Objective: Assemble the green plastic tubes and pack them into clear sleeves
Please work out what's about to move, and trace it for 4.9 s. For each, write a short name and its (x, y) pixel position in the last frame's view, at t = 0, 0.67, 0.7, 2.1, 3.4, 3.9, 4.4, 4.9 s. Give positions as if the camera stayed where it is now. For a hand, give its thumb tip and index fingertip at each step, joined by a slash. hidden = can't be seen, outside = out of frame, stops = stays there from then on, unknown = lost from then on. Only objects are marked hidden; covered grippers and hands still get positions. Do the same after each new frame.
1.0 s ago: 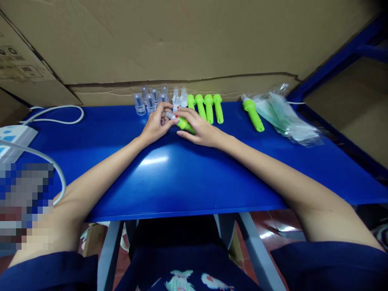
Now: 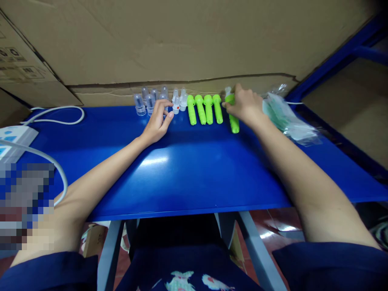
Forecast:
green tube with white tip: (232, 112) (243, 116) stops
green plastic tube: (218, 108) (218, 108) (218, 108) (218, 108) (216, 105) (216, 95) (194, 116) (194, 116)
white insert with red button: (176, 104) (176, 107) (176, 107) (175, 111) (170, 124) (167, 112) (171, 115) (172, 117)
left hand: (172, 117)/(175, 106) (174, 117)/(178, 109) (174, 117)/(178, 110) (177, 120)/(175, 102) (174, 125)/(173, 117) (173, 114)/(169, 105) (178, 119)/(175, 105) (179, 120)/(177, 113)
right hand: (224, 106)/(233, 96) (227, 105)/(235, 102) (227, 105)/(235, 101) (176, 115)/(172, 99) (214, 111)/(216, 102) (209, 102)/(215, 84) (193, 118)/(181, 110) (193, 119)/(183, 110)

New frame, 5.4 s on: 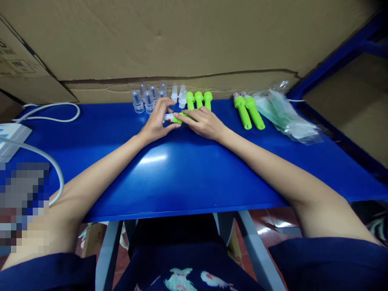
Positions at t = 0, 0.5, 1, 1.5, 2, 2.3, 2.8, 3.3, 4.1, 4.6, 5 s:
white insert with red button: (169, 118) (169, 117) (170, 117) (171, 119) (171, 119) (171, 119) (173, 117) (173, 117) (172, 121) (173, 110) (171, 115)
left hand: (181, 126)/(177, 104) (183, 131)/(180, 104) (180, 128)/(180, 106) (175, 126)/(181, 110) (179, 126)/(181, 108) (179, 125)/(180, 104) (178, 120)/(177, 114) (176, 118)/(177, 115) (176, 114)/(167, 129) (175, 117)/(174, 103) (175, 114)/(172, 114)
right hand: (187, 121)/(174, 115) (187, 124)/(169, 120) (187, 124)/(170, 121) (186, 125)/(171, 123) (186, 124)/(171, 122) (190, 120)/(178, 113) (192, 116)/(188, 110) (192, 117)/(186, 110) (190, 118)/(180, 109) (191, 117)/(184, 104) (190, 119)/(184, 107)

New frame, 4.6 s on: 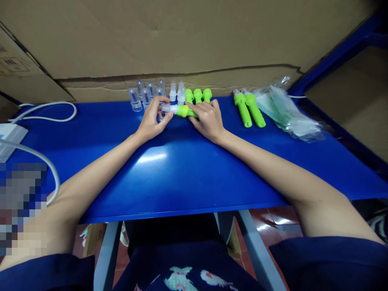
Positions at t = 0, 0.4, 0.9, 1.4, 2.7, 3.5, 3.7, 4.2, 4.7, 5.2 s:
green plastic tube: (193, 112) (192, 116) (189, 118) (190, 113) (231, 113) (236, 111) stops
green plastic tube: (207, 95) (207, 95) (207, 95) (207, 95) (207, 95) (213, 97) (222, 95) (222, 103) (217, 106) (208, 108)
white insert with red button: (171, 108) (170, 114) (168, 111) (172, 99) (225, 94) (229, 93) stops
white insert with clear tip: (181, 96) (181, 96) (181, 96) (181, 96) (181, 96) (181, 96) (181, 96) (182, 101) (184, 107) (185, 113)
left hand: (173, 115)/(172, 101) (173, 112)/(170, 113) (169, 104)/(167, 112) (155, 97)/(166, 100) (165, 102)/(171, 107) (176, 117)/(177, 115) (175, 122)/(178, 119) (185, 99)/(192, 87) unknown
right hand: (190, 115)/(183, 102) (189, 117)/(182, 105) (186, 116)/(173, 105) (187, 115)/(175, 102) (221, 100)/(227, 99) (201, 104)/(198, 106) stops

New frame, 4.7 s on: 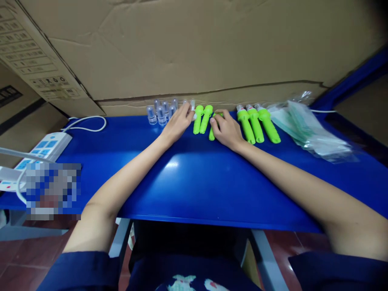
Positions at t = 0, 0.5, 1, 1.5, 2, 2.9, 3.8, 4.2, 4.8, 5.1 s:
green plastic tube: (215, 127) (209, 127) (210, 128) (211, 130) (215, 129) (217, 128) (217, 127) (200, 135) (195, 136) (191, 135)
white insert with clear tip: (193, 121) (194, 127) (187, 130) (189, 129) (185, 129) (183, 133) (185, 127) (183, 124) (183, 129) (182, 130)
right hand: (210, 119)/(209, 122) (210, 120)/(211, 120) (214, 117)/(209, 122) (215, 115)/(213, 116) (215, 116)/(214, 119) (215, 124)/(219, 107) (213, 119)/(220, 106) (205, 132)/(198, 117) (205, 130)/(197, 121) (201, 133)/(201, 126)

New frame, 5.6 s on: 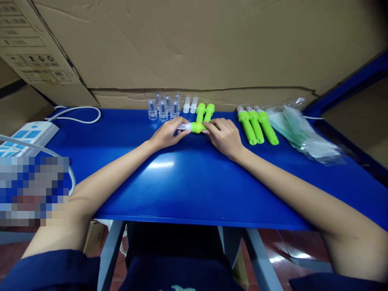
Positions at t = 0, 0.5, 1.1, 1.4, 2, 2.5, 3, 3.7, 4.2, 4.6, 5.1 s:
right hand: (203, 130)/(200, 125) (199, 134)/(194, 125) (204, 134)/(185, 129) (202, 135)/(185, 130) (199, 138)/(184, 134) (201, 129)/(198, 119) (201, 133)/(198, 126) stops

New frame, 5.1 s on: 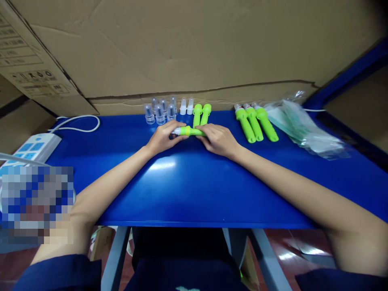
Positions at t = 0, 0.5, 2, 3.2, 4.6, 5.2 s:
green plastic tube: (246, 125) (246, 125) (246, 125) (246, 125) (235, 128) (234, 131)
green plastic tube: (198, 133) (198, 132) (197, 135) (202, 140) (236, 129) (234, 131)
white insert with clear tip: (176, 131) (177, 131) (175, 133) (186, 134) (228, 108) (224, 112)
left hand: (187, 137)/(186, 126) (187, 137)/(186, 126) (187, 140)/(183, 127) (188, 149)/(196, 135) (189, 143)/(192, 128) (188, 141)/(191, 128)
right hand: (197, 136)/(194, 129) (198, 136)/(195, 129) (197, 138)/(194, 131) (198, 141)/(181, 137) (227, 118)/(228, 109) (196, 136)/(191, 128)

